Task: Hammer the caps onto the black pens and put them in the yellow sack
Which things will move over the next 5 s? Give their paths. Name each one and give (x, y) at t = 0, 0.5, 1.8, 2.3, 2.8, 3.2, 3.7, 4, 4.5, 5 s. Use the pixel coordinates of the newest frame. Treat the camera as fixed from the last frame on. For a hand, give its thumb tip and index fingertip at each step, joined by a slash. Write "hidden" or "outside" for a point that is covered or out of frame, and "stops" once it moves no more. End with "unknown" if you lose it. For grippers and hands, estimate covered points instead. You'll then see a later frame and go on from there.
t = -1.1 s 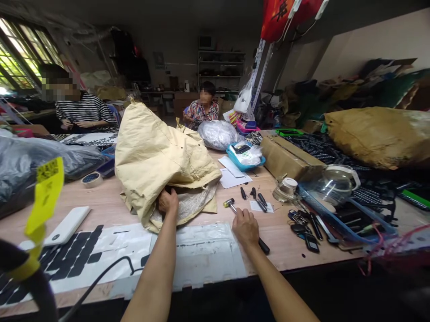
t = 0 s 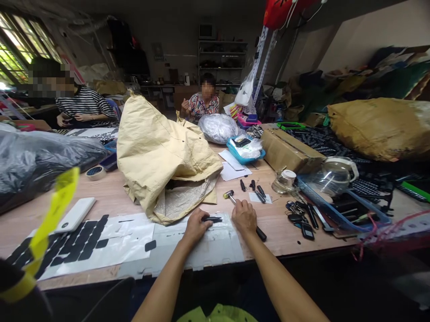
small hammer with black handle: (245, 216) (246, 215) (231, 236) (232, 235) (248, 212) stops
black pen: (211, 219) (212, 219) (212, 218) (211, 218) (212, 218) (233, 269) hidden hidden hidden hidden
left hand: (209, 223)/(211, 218) (209, 223)/(211, 218) (211, 223)/(211, 220) (211, 223)/(211, 220) (212, 221)/(210, 221) (229, 270)/(230, 267) unknown
right hand: (237, 207)/(235, 202) (237, 206)/(235, 202) (226, 232)/(217, 221) (229, 232)/(221, 220) (240, 204)/(235, 197) stops

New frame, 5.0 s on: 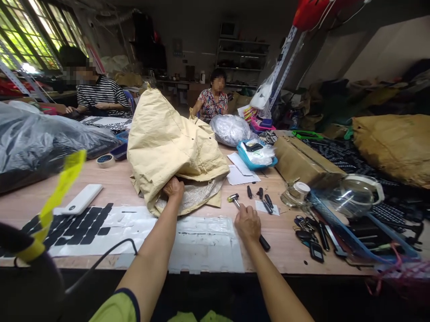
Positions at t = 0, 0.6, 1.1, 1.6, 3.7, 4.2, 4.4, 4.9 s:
small hammer with black handle: (249, 222) (249, 221) (249, 221) (229, 244) (253, 220) stops
black pen: hidden (206, 213) (208, 223) (209, 222) hidden hidden hidden hidden
left hand: (181, 183)/(179, 181) (205, 216)/(204, 214) (208, 227)/(207, 222) (210, 226)/(211, 222) (204, 312)/(205, 314) unknown
right hand: (240, 212)/(239, 206) (240, 211)/(239, 205) (242, 211)/(238, 204) (223, 238)/(215, 225) (244, 210)/(242, 205) stops

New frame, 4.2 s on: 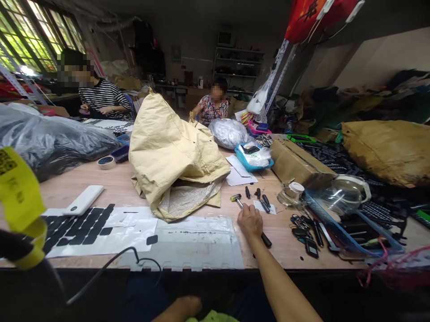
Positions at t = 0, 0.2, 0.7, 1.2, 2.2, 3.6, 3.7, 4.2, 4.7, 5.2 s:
small hammer with black handle: (252, 220) (252, 220) (252, 221) (253, 222) (253, 223) (251, 220) (251, 220) (230, 242) (230, 243) (245, 224)
right hand: (243, 210)/(241, 206) (243, 210)/(242, 206) (243, 210)/(242, 206) (243, 210)/(243, 207) (243, 213)/(242, 208) (242, 211)/(241, 207) (242, 210)/(241, 207) (226, 235)/(218, 222) (224, 239)/(215, 225) (240, 214)/(234, 206)

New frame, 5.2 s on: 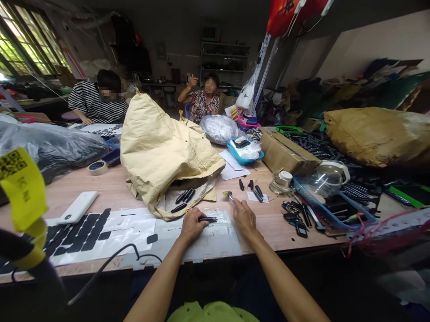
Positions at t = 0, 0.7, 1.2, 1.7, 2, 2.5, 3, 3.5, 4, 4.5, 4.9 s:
black pen: (208, 219) (229, 289) hidden hidden hidden hidden hidden hidden hidden hidden hidden
black pen: (179, 207) (179, 207) (179, 207) (179, 207) (179, 207) (177, 207) (205, 219) stops
left hand: (205, 222)/(207, 219) (224, 288)/(230, 290) unknown

